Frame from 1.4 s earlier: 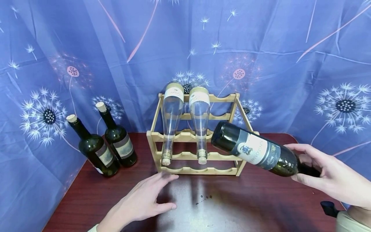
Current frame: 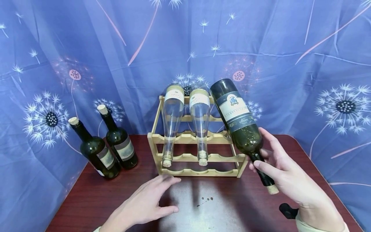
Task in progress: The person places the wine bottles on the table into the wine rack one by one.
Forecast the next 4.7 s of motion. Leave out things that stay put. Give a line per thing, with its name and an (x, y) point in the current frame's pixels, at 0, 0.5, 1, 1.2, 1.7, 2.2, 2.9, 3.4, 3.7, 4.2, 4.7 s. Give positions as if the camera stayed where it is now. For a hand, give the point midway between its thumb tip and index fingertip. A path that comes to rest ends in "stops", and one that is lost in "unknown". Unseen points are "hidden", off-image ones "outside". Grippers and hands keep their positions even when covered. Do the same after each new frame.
dark green wine bottle with blue and white label: (240, 125) (233, 118) (231, 117) (231, 117) stops
right hand: (259, 144) (247, 135) (244, 128) (244, 128) (245, 129) (245, 133) (242, 133) (245, 136) (253, 141) (264, 153) (254, 166)

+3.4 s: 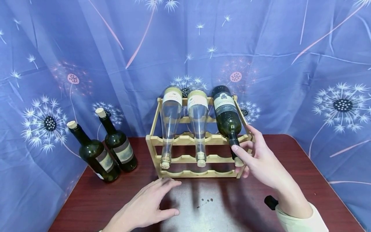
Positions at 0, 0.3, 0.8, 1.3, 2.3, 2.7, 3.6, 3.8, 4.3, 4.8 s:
left hand: (182, 197) (182, 197) (180, 196) (179, 195) (145, 175) (116, 164) (96, 150) (96, 151) (96, 153) (96, 155)
right hand: (243, 136) (251, 141) (263, 153) (252, 166) (239, 187) stops

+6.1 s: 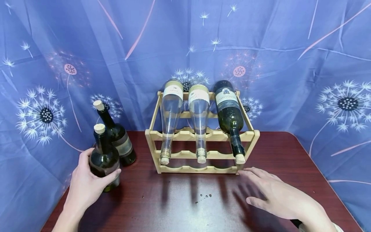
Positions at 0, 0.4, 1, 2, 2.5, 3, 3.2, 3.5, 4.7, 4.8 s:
green wine bottle with gray picture label: (105, 162) (111, 167) (122, 173) (130, 184) (138, 185) (145, 186) (149, 187) (151, 187) (170, 201) (170, 201)
left hand: (109, 159) (118, 165) (125, 174) (141, 183) (150, 182) (158, 184) (162, 186) (164, 186) (180, 203) (180, 203)
right hand: (243, 186) (243, 186) (243, 186) (240, 188) (238, 188) (232, 186) (228, 187) (222, 188) (203, 203) (203, 203)

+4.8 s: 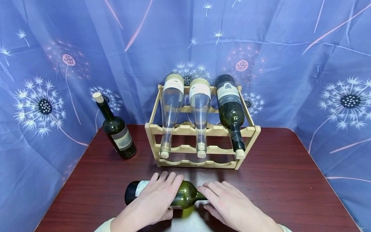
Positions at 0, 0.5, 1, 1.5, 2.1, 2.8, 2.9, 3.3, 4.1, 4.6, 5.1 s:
green wine bottle with gray picture label: (170, 195) (174, 192) (178, 189) (182, 189) (183, 191) (187, 192) (189, 190) (192, 183) (197, 171) (197, 166) (193, 166)
left hand: (180, 197) (182, 193) (180, 190) (179, 189) (180, 191) (182, 189) (181, 187) (167, 175) (152, 165) (146, 164) (144, 162)
right hand: (202, 198) (205, 192) (211, 190) (214, 191) (215, 194) (218, 198) (219, 197) (223, 193) (227, 182) (228, 185) (221, 192)

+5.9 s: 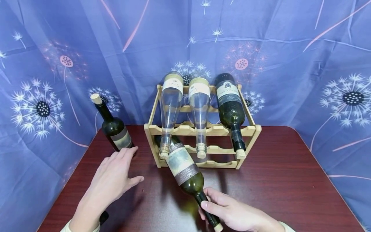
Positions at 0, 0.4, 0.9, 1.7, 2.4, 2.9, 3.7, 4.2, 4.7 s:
green wine bottle with gray picture label: (184, 169) (180, 168) (173, 156) (171, 139) (174, 129) stops
left hand: (142, 163) (140, 164) (138, 165) (137, 165) (136, 164) (135, 163) (133, 159) (132, 156) (127, 148)
right hand: (205, 205) (193, 205) (179, 191) (170, 173) (174, 159) (172, 159) (177, 163) (182, 170) (193, 177)

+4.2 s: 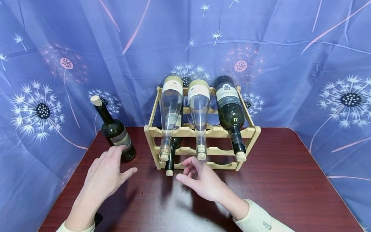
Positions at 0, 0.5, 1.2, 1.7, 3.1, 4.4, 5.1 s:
green wine bottle with gray picture label: (116, 133) (116, 133) (116, 133) (116, 134) (115, 136) (127, 154) (133, 169)
left hand: (132, 157) (127, 150) (119, 147) (117, 142) (119, 140) (131, 159) (133, 173)
right hand: (182, 172) (193, 178) (213, 185) (220, 186) stops

